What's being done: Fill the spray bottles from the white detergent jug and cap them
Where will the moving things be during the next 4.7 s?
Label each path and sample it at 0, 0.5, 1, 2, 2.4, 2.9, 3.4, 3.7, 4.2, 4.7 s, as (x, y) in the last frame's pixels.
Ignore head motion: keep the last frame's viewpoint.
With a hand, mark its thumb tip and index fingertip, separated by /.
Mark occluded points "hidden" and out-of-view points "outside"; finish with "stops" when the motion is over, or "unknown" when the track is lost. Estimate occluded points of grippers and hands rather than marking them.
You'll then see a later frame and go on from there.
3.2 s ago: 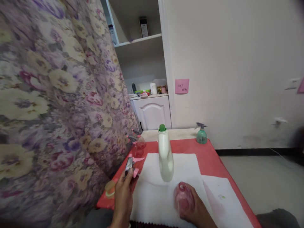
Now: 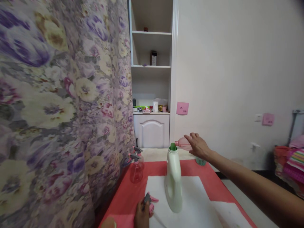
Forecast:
clear pink spray bottle body: (185, 144) (185, 143) (185, 142) (185, 140) (185, 140) (185, 139) (185, 138) (184, 138) (181, 139) (179, 139)
right hand: (192, 150)/(185, 137) (192, 148)/(183, 136) (192, 147)/(183, 136) (193, 144)/(184, 134) (193, 142)/(184, 133) (194, 140)/(184, 132) (194, 138)/(184, 132) (192, 139)/(182, 133) (187, 137)/(179, 134) (180, 137)/(174, 136)

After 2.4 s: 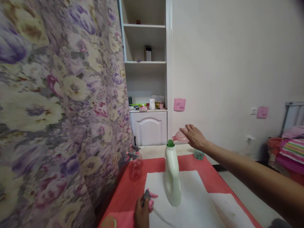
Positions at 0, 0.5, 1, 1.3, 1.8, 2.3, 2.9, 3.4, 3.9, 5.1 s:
clear pink spray bottle body: (182, 137) (182, 135) (182, 135) (180, 135) (178, 136) (175, 136) (176, 139) (178, 140) hidden (200, 221)
grey and pink spray head: (147, 196) (147, 196) (147, 196) (147, 196) (147, 196) (147, 196) (147, 196) (147, 196) (149, 195) (180, 171)
right hand: (190, 138)/(181, 130) (191, 136)/(181, 129) (191, 134)/(180, 128) (189, 135)/(179, 129) (184, 134)/(175, 131) (176, 134)/(171, 133) (178, 138)/(171, 135) (183, 138)/(175, 135) unknown

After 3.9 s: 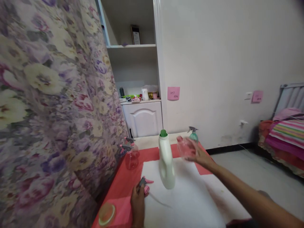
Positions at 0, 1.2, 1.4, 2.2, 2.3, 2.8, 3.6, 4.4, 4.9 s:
clear pink spray bottle body: hidden (190, 202) (190, 201) (190, 202) (190, 202) (189, 202) (190, 201) (194, 201) (196, 204)
grey and pink spray head: (143, 184) (169, 162) (175, 165) (186, 176) (186, 177) (184, 175) (185, 180) (187, 178) (188, 178)
left hand: (144, 183)/(143, 182) (173, 169)/(162, 158) (180, 173)/(172, 161) (193, 184)/(189, 179) (193, 185)/(189, 180) (192, 183)/(187, 179) (193, 188)/(188, 183) (194, 186)/(190, 181) (192, 191)/(190, 182)

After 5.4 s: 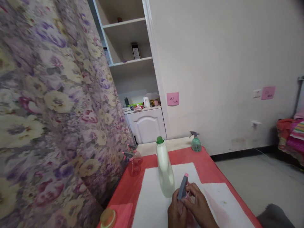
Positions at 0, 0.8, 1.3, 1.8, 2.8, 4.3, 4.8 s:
clear pink spray bottle body: (188, 214) (188, 210) (186, 211) (188, 208) hidden hidden hidden
grey and pink spray head: (183, 187) (184, 185) (185, 182) stops
left hand: (185, 199)/(182, 188) (184, 201)/(185, 191) (183, 185)/(183, 178) (186, 187)/(189, 188) (184, 186)/(186, 188) (184, 186)/(186, 188) (185, 187)/(186, 190)
right hand: (184, 198)/(183, 195) (183, 197)/(182, 195) (182, 194)/(182, 191) (185, 192)/(180, 190) (185, 190)/(183, 190) (185, 191)/(182, 189) (186, 192)/(183, 193)

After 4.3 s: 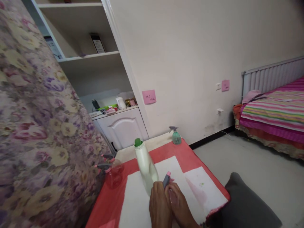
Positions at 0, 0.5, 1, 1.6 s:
grey and pink spray head: (166, 181) (166, 182) (166, 184) (165, 191)
left hand: (165, 187)/(168, 188) (166, 187)/(168, 190) (169, 199)/(164, 185) (172, 226)/(165, 195)
right hand: (166, 192)/(164, 190) (167, 193)/(165, 194) (171, 217)/(175, 191) (174, 222)/(172, 195)

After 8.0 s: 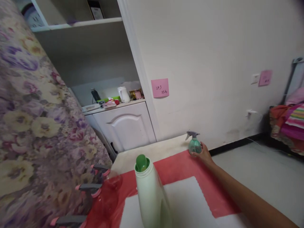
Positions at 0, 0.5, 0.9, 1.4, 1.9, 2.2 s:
green spray bottle: (195, 146) (195, 146) (208, 159) outside outside outside
right hand: (192, 152)/(200, 142) (192, 151)/(198, 141) (206, 165)/(209, 150) outside outside outside

